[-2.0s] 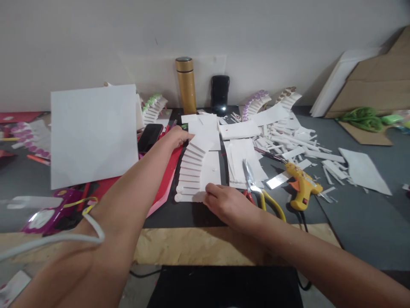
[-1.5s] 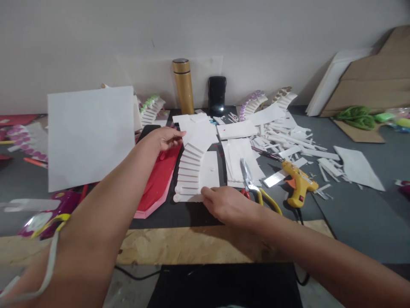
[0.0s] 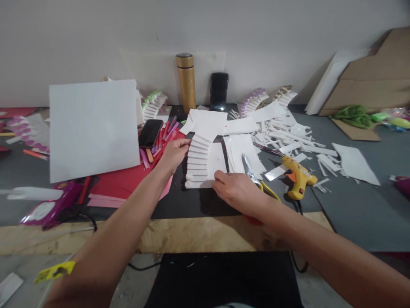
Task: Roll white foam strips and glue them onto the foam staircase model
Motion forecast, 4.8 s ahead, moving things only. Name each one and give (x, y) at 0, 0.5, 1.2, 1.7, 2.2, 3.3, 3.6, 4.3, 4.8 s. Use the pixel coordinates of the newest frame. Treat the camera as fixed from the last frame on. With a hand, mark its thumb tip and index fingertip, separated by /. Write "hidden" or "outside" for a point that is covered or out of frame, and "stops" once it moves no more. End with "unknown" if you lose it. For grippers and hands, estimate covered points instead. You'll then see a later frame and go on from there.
white foam staircase model: (201, 152) (205, 151) (209, 144) stops
red and yellow handled scissors: (254, 180) (254, 180) (253, 185) (273, 180) (275, 168) (286, 169) stops
left hand: (193, 147)/(196, 142) (194, 146)/(198, 141) (240, 172)/(243, 172) (236, 173)/(233, 177) (229, 173)/(230, 174) (235, 164)/(236, 168) (235, 171)/(231, 172) (232, 166)/(233, 163) (233, 159)/(235, 161)
right hand: (216, 187)/(219, 190) (221, 182)/(221, 184) (255, 198)/(256, 179) (267, 194)/(272, 178) (272, 177)/(273, 163) (255, 146)/(251, 149) (248, 170)/(244, 165) (243, 164)/(241, 165) (240, 162)/(238, 163)

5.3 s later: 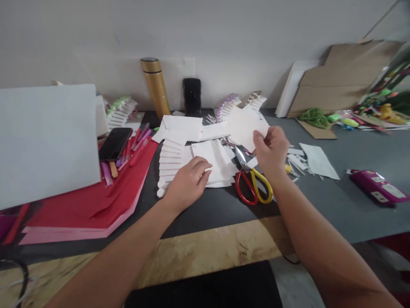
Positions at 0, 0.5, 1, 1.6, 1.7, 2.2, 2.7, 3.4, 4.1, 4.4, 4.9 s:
thin white foam sheet: (245, 128) (204, 161) (201, 175) (211, 159) (210, 161) (221, 179) (219, 179) (217, 179) (215, 198) stops
left hand: (210, 171)/(213, 168) (204, 156)/(205, 153) (197, 161)/(204, 159) (207, 161)/(209, 161) (202, 157)/(204, 160) (203, 161)/(204, 160) (207, 163)/(208, 164) (209, 166)/(209, 163) (211, 166)/(213, 177) (210, 167)/(211, 175) (210, 168)/(209, 173)
right hand: (256, 134)/(263, 139) (210, 177)/(204, 175) (216, 175)/(199, 166) (225, 152)/(220, 156) (235, 142)/(234, 152) (227, 156)/(230, 152) (228, 154)/(236, 157) (225, 149)/(234, 156) (215, 170)/(212, 168) (213, 172)/(211, 168) (212, 171)/(209, 169)

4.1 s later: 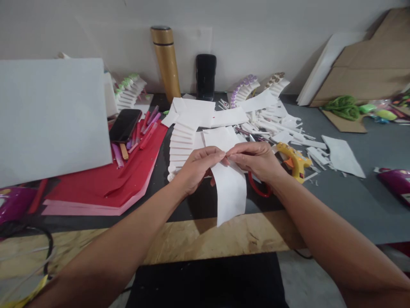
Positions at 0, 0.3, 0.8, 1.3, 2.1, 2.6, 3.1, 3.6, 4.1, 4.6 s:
thin white foam sheet: (229, 187) (230, 186) (227, 186) (229, 189) (230, 189) (232, 189) (230, 188) (231, 186) (231, 175) (231, 160)
left hand: (226, 152)/(228, 164) (226, 153)/(226, 163) (225, 155)/(224, 160) (227, 157)/(221, 160) (228, 159)/(222, 161) (228, 158)/(224, 161) (234, 165)/(225, 166) (232, 157)/(226, 165) (224, 154)/(226, 156) (223, 151)/(214, 130)
right hand: (230, 157)/(227, 156) (229, 159)/(226, 155) (227, 159)/(224, 156) (227, 162)/(224, 157) (227, 162)/(223, 158) (228, 162)/(225, 159) (233, 152)/(234, 154) (226, 160)/(222, 162) (238, 140)/(242, 148) (232, 154)/(230, 148)

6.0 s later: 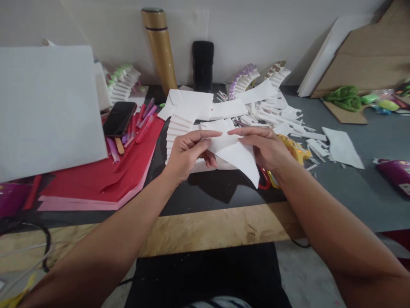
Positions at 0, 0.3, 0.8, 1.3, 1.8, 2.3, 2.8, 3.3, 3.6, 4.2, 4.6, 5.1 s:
thin white foam sheet: (234, 154) (234, 155) (234, 157) (234, 159) (237, 155) (239, 158) (237, 164) (232, 153) (232, 153) (237, 163) (235, 159) (230, 150)
left hand: (214, 142)/(221, 136) (211, 142)/(220, 138) (210, 142)/(217, 142) (221, 147)/(220, 137) (213, 144)/(219, 138) (219, 146)/(220, 138) (222, 150)/(224, 142) (221, 145)/(221, 141) (219, 146)/(220, 140) (223, 152)/(224, 148) (224, 150)/(221, 147) (217, 141)/(217, 141)
right hand: (238, 141)/(232, 133) (240, 140)/(234, 137) (239, 140)/(236, 141) (228, 149)/(231, 144) (238, 148)/(235, 141) (251, 136)/(236, 135) (228, 158)/(219, 151) (230, 150)/(224, 140) (231, 151)/(226, 141) (231, 160)/(219, 155) (228, 157)/(221, 151) (231, 151)/(227, 151)

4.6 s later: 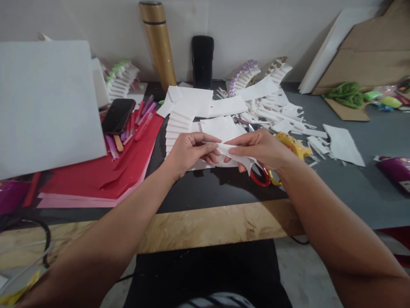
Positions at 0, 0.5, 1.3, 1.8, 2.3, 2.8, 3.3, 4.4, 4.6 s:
thin white foam sheet: (235, 156) (230, 146) (237, 159) (237, 156) (239, 162) (250, 175) (233, 154) (246, 176) (246, 176)
left hand: (223, 146)/(221, 144) (217, 138)/(216, 137) (227, 148)/(224, 148) (222, 134)/(222, 154) (220, 153)/(217, 164) (219, 157)/(217, 165) (218, 146)/(222, 163) (216, 155)/(218, 155) (221, 142)/(222, 154)
right hand: (228, 154)/(221, 148) (231, 147)/(226, 148) (221, 149)/(229, 164) (225, 146)/(231, 157) (221, 156)/(223, 162) (224, 154)/(224, 162) (229, 152)/(227, 159) stops

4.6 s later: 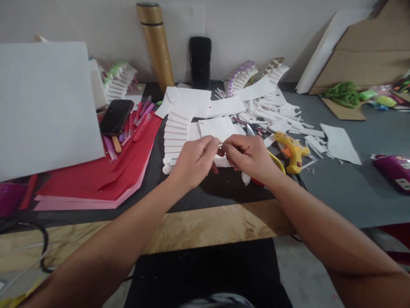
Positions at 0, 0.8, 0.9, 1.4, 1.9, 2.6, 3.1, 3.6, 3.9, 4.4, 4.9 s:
thin white foam sheet: (244, 175) (247, 177) (247, 178) (245, 171) (237, 164) (244, 173) (243, 173) (240, 175) (238, 178) (244, 177) (242, 170)
left hand: (219, 143)/(220, 154) (222, 150)/(219, 160) (221, 150)/(218, 162) (221, 150)/(224, 155) (216, 145)/(219, 153) (220, 147)/(221, 156) (218, 149)/(220, 158) (219, 148)/(219, 156) (213, 152)/(212, 156) (220, 149)/(222, 152) (219, 145)/(223, 149)
right hand: (225, 148)/(228, 160) (224, 149)/(228, 162) (224, 150)/(229, 162) (223, 148)/(228, 161) (220, 134)/(222, 155) (219, 147)/(224, 154) (218, 148)/(223, 153) (218, 148)/(222, 153) (217, 149)/(220, 156) (217, 145)/(225, 150) (220, 143)/(225, 148)

